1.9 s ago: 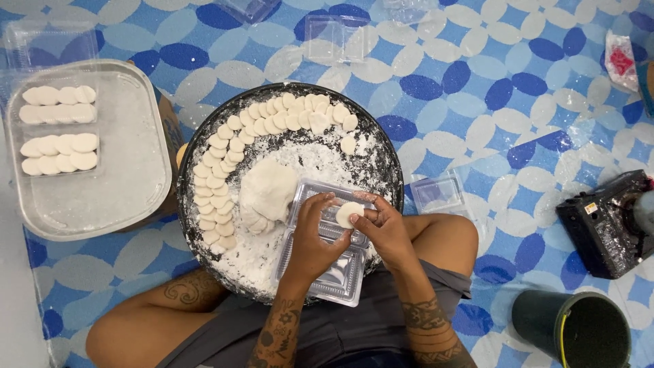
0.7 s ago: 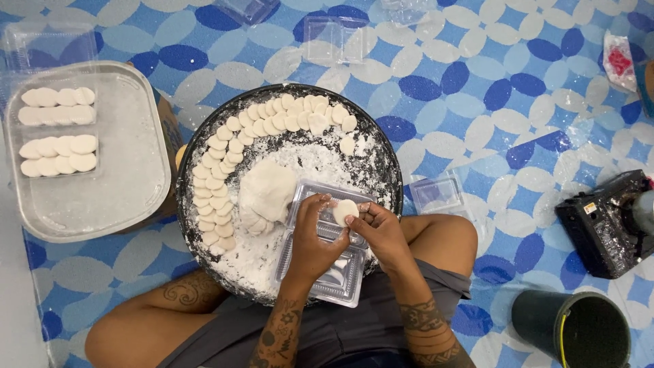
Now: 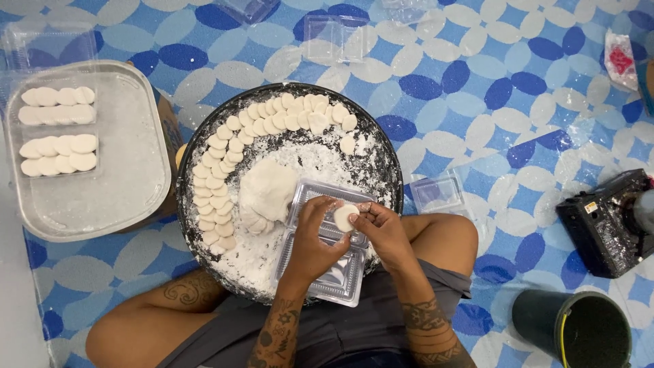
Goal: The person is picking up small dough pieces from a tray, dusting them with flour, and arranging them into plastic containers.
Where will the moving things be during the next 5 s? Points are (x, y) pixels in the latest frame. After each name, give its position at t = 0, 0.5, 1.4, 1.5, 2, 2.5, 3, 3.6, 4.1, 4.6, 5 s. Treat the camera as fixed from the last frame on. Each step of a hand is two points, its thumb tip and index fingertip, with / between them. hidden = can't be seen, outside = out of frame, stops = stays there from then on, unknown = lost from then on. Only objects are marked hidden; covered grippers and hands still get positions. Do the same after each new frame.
flat white dough disc: (346, 218) (347, 218) (349, 220) (348, 221) (351, 220) (351, 218) (350, 210) (348, 213) (344, 220) (351, 209) (354, 207)
left hand: (344, 239)/(340, 206) (339, 224)/(341, 206) (355, 237)/(344, 210) (356, 238)/(343, 211) (352, 238)/(340, 209) (348, 236)/(339, 209) (339, 218)/(335, 211) (355, 236)/(333, 193) (350, 237)/(339, 209) (346, 224)/(329, 211) (345, 218)/(336, 212)
right hand: (348, 217)/(348, 210) (348, 215)/(349, 213) (354, 209)/(351, 206) (352, 211)/(351, 201) (346, 220)/(349, 197) (349, 224)/(352, 199) (350, 210)/(351, 209) (347, 212)/(351, 208) (349, 215)/(345, 201) (350, 215)/(350, 200) (349, 215)/(354, 203)

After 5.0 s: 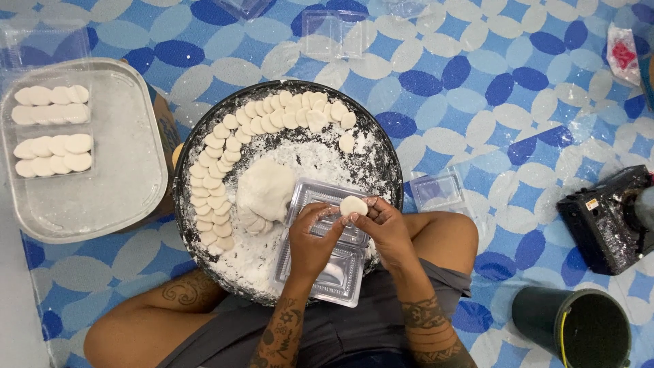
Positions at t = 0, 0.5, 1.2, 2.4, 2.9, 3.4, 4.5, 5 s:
flat white dough disc: (354, 208) (350, 208) (346, 209) (342, 211) (341, 216) (342, 219) (341, 219) (349, 214)
left hand: (344, 219)/(335, 213) (338, 214)/(341, 214) (332, 213)/(337, 215) (332, 217)/(332, 219) (350, 232)/(336, 203) (350, 236)/(341, 204) (349, 238)/(339, 203) (347, 230)/(334, 204)

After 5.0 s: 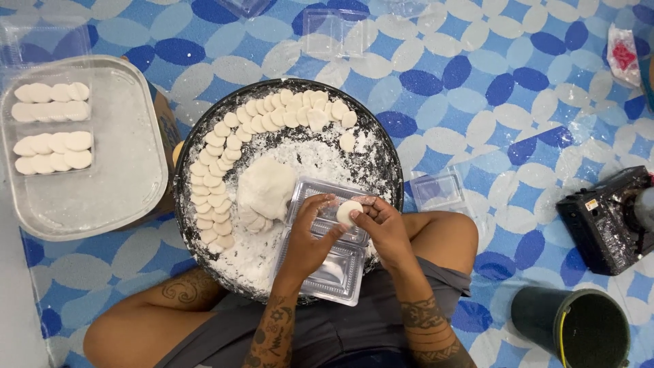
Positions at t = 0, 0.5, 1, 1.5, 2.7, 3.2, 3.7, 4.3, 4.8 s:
flat white dough disc: (349, 213) (349, 212) (346, 212) (344, 213) (357, 213) (358, 207) stops
small white dough piece: hidden hidden hidden hidden (307, 213) (307, 213) (312, 210) (334, 208) (348, 216)
left hand: (347, 229)/(335, 203) (345, 226)/(336, 208) (348, 229)/(336, 206) (331, 211)/(332, 206) (346, 211)/(346, 201) (355, 215)/(351, 202) (308, 220)/(309, 205) (341, 218)/(329, 209) (355, 235)/(347, 203)
right hand: (350, 211)/(351, 199) (350, 210)/(353, 198) (358, 204)/(354, 202) (356, 206)/(357, 196) (361, 213)/(364, 207) (362, 207)/(367, 201) (358, 207)/(368, 197) (339, 213)/(343, 203) (350, 210)/(349, 209)

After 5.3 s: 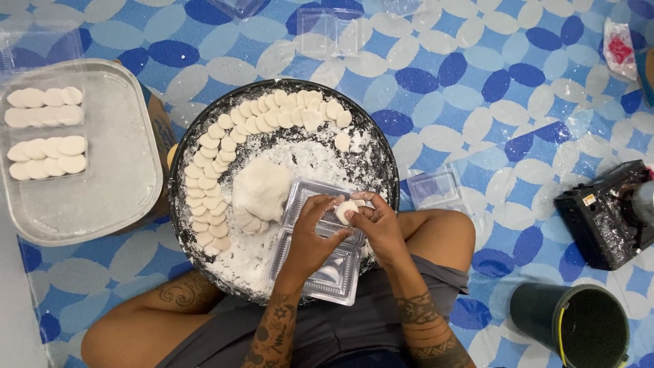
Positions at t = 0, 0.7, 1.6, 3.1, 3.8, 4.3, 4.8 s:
left hand: (350, 232)/(341, 203) (338, 211)/(334, 206) (339, 213)/(338, 214) (336, 220)/(333, 217) (349, 224)/(335, 204) (342, 227)/(340, 219) (338, 217)/(334, 208)
right hand: (346, 212)/(350, 197) (342, 210)/(345, 204) (342, 211)/(342, 197) (341, 212)/(342, 200) (348, 208)/(347, 202) (334, 220)/(334, 205) (342, 206)/(342, 208)

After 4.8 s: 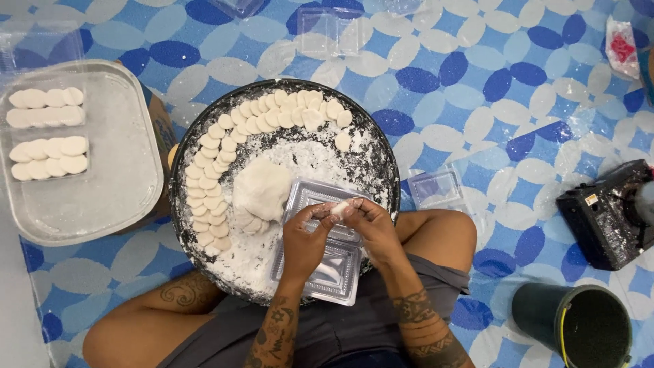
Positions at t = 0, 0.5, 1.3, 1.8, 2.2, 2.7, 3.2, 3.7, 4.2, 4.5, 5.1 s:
left hand: (338, 218)/(334, 209) (335, 211)/(329, 199) (338, 209)/(329, 207) (337, 212)/(337, 212) (326, 204)/(330, 205) (322, 205)/(330, 221) (328, 204)/(332, 206) (334, 207)/(337, 207) (345, 219)/(338, 199) (334, 212)/(334, 204) (341, 217)/(334, 209)

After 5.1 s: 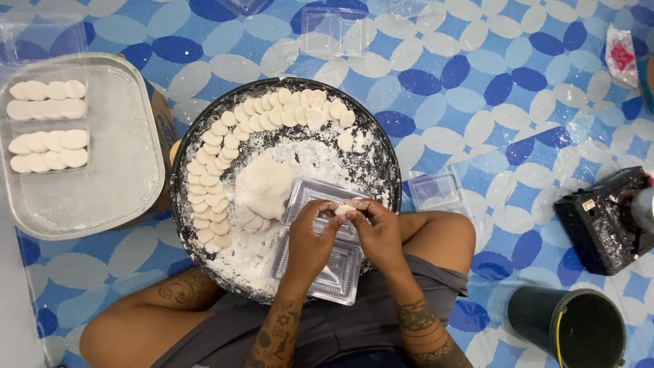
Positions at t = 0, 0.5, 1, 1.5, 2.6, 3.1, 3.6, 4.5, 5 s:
left hand: (345, 216)/(338, 208) (344, 217)/(340, 212) (337, 210)/(342, 206) (346, 215)/(341, 203) (336, 207)/(339, 209) (345, 211)/(334, 195) (343, 211)/(332, 202) (343, 215)/(338, 201) (341, 212)/(338, 201)
right hand: (346, 211)/(346, 207) (353, 211)/(353, 200) (349, 212)/(352, 196) (352, 211)/(357, 192) (340, 212)/(339, 202) (348, 209)/(350, 198) (347, 207)/(346, 198) (346, 211)/(343, 201) (347, 215)/(348, 197)

